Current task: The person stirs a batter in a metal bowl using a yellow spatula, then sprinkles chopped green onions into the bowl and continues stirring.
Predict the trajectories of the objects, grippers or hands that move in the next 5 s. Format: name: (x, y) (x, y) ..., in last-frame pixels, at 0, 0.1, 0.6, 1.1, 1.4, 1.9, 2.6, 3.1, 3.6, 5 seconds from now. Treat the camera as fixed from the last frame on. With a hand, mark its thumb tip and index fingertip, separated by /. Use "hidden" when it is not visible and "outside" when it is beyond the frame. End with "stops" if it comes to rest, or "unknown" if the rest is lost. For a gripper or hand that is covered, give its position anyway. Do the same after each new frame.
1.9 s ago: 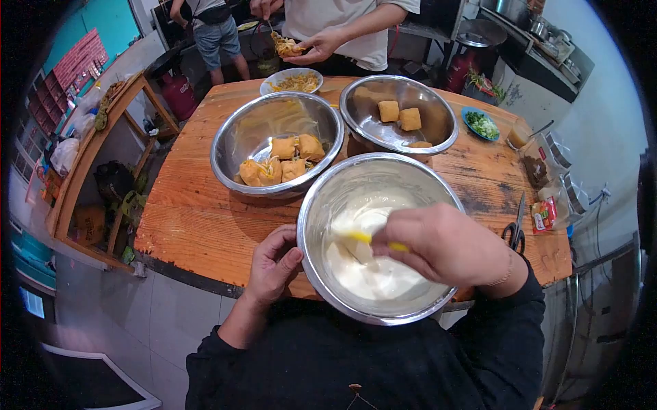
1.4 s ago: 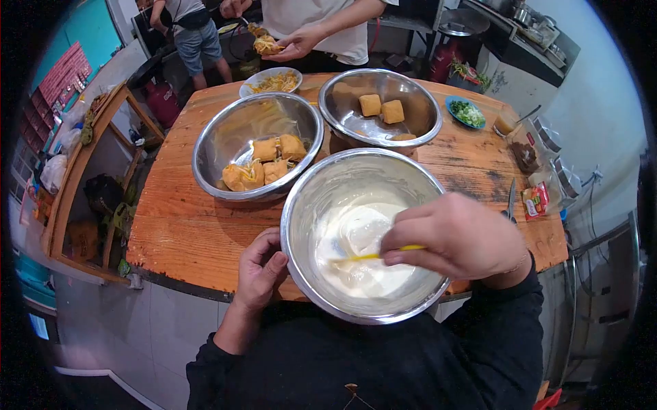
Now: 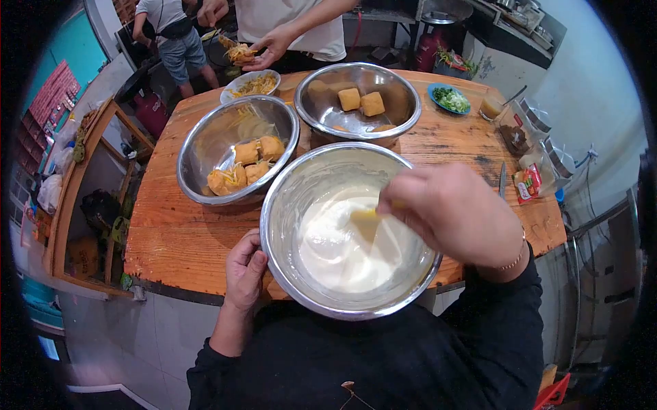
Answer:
yellow spatula: (370, 215) (361, 189) (369, 192) (371, 196) (355, 242) (384, 233) (346, 204) (334, 206) (335, 205) (366, 186)
right hand: (391, 222)/(387, 210) (376, 213)/(379, 203) (389, 205)/(390, 196) (373, 201)/(384, 196) (376, 244)/(381, 229) (391, 218)/(402, 212) (368, 216)/(372, 207) (359, 220)/(358, 210) (360, 211)/(361, 199) (374, 182)/(378, 175)

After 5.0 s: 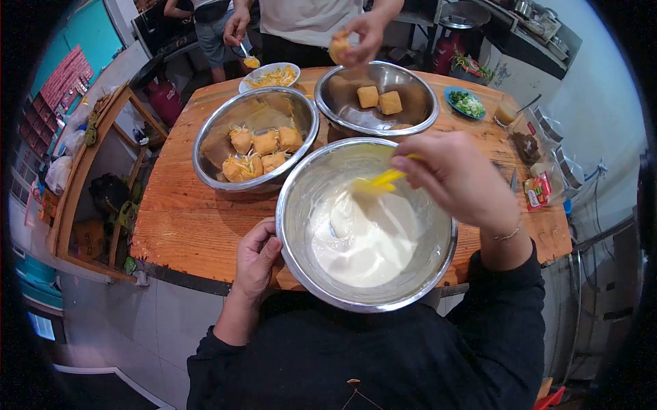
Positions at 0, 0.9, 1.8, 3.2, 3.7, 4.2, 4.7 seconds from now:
steel bowl of batter: (366, 224) (366, 224) (366, 225) (361, 222) (350, 208) stops
yellow spatula: (386, 179) (404, 186) (396, 194) (370, 226) (351, 220) (356, 199) (380, 177)
left hand: (276, 238)/(289, 228) (276, 238)/(289, 227) (276, 239)/(289, 225) (277, 243)/(289, 232) (281, 248)/(290, 237) (277, 245)/(289, 239) (249, 226)/(266, 206)
right hand: (394, 176)/(397, 170) (414, 175)/(419, 172) (408, 181)/(410, 178) (398, 218)/(396, 211) (386, 215)/(381, 210) (386, 198)/(387, 197) (403, 177)/(407, 174)

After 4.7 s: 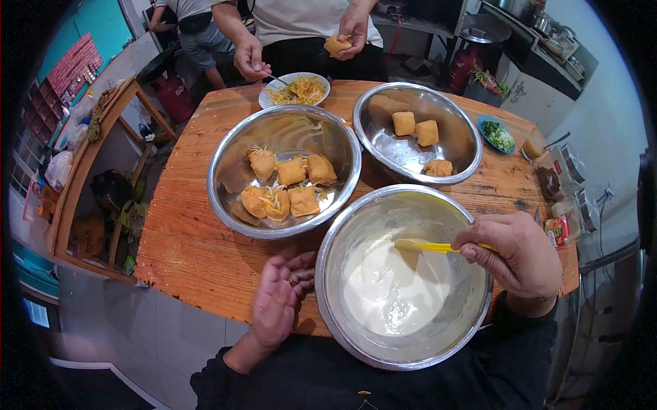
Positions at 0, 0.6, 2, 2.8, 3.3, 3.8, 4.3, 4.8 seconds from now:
yellow spatula: (437, 247) (439, 246) (435, 247) (459, 262) (413, 246) (450, 261) (444, 259) (443, 259)
steel bowl of stuffed tofu: (284, 171) (272, 182) (265, 194) stops
left hand: (282, 282)/(297, 254) (193, 252)/(227, 235) (285, 302)/(315, 282) (300, 311)/(318, 296) (319, 316)/(323, 313) (319, 319)/(325, 311) (320, 325)/(324, 313) (321, 327)/(325, 312)
right hand: (463, 252)/(464, 245) (462, 253)/(463, 244) (455, 263)/(457, 254) (488, 254)/(484, 253) (438, 265)/(436, 253) (468, 260)/(472, 255) (456, 260)/(462, 253) (455, 258)/(462, 252)

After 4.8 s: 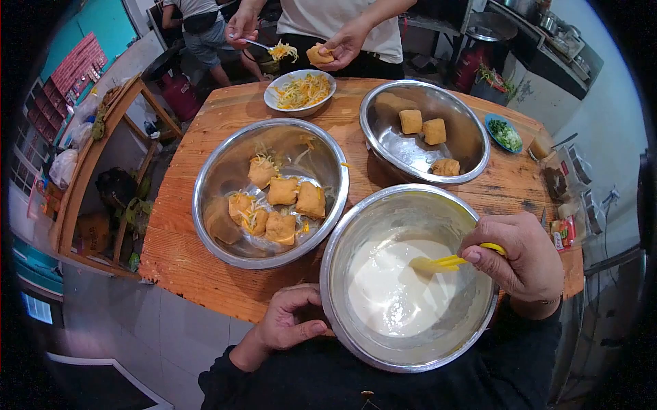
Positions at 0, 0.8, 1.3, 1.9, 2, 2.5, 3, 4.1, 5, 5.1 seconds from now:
steel bowl of batter: (409, 278) (409, 278) (409, 278) (417, 288) (420, 291) (419, 296) (420, 295) (419, 295) (411, 296) (411, 298)
yellow spatula: (451, 261) (456, 261) (453, 261) (454, 275) (461, 268) (439, 312) (424, 319) (461, 299) (478, 285) (483, 294)
left hand: (325, 328)/(330, 313) (320, 318)/(327, 313) (316, 312)/(324, 310) (316, 307)/(328, 303) (315, 307)/(326, 303) (317, 300)/(326, 295) (315, 302)/(330, 294) (316, 302)/(330, 298) (316, 302)/(328, 308) (316, 303)/(328, 310)
right hand: (463, 260)/(470, 254) (472, 261)/(478, 255) (465, 261)/(473, 255) (477, 288)/(484, 277) (483, 275)/(491, 265) (466, 332)/(469, 319) (460, 342)/(456, 327) (484, 310)/(485, 296) (521, 298)/(507, 281) (537, 293)/(513, 278)

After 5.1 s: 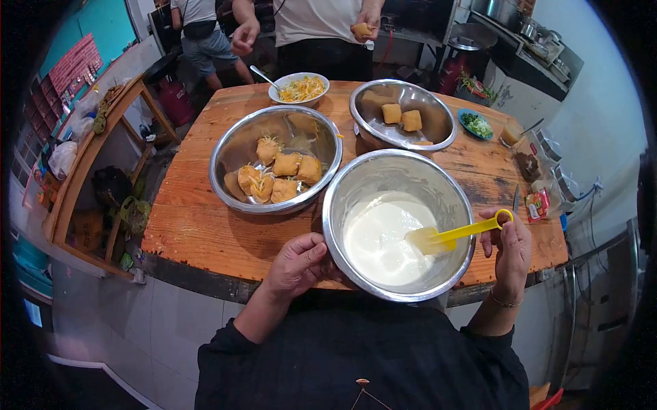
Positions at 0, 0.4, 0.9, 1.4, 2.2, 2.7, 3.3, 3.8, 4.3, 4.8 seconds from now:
right hand: (507, 219)/(485, 214) (540, 241)/(492, 242) (521, 228)/(484, 226) (489, 233)/(473, 238) (484, 146)/(480, 151) (478, 140)/(475, 148) (456, 269)/(453, 245) (458, 254)/(456, 237) (459, 255)/(454, 241) (460, 252)/(454, 242)

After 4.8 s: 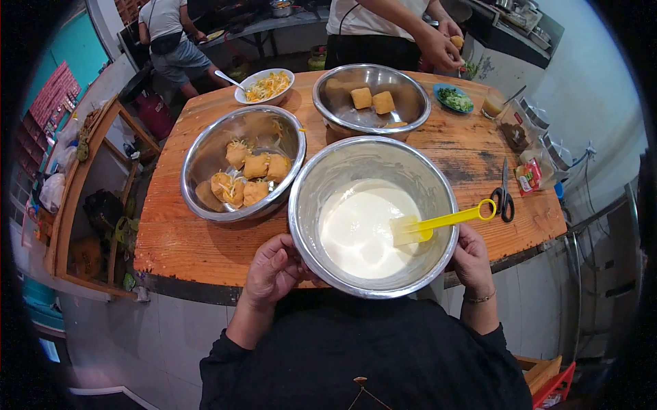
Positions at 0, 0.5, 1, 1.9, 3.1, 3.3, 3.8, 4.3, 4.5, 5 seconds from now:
yellow spatula: (443, 220) (443, 220) (403, 237) (423, 210) (423, 190) (382, 235) (412, 225) (440, 195) stops
left hand: (277, 250)/(299, 243) (277, 245)/(300, 242) (291, 240)/(305, 239) (293, 234)/(303, 236) (294, 234)/(308, 233) (293, 236)/(307, 235) (295, 239)/(306, 232) (295, 241)/(306, 231) stops
right hand: (445, 237)/(438, 227) (491, 220)/(490, 195) (407, 242)/(406, 231) (420, 211)/(419, 205) (425, 196)/(424, 191) (398, 239)/(396, 232) (425, 214)/(424, 210) (465, 166)/(456, 172) (507, 127)/(479, 139) (462, 218)/(447, 226)

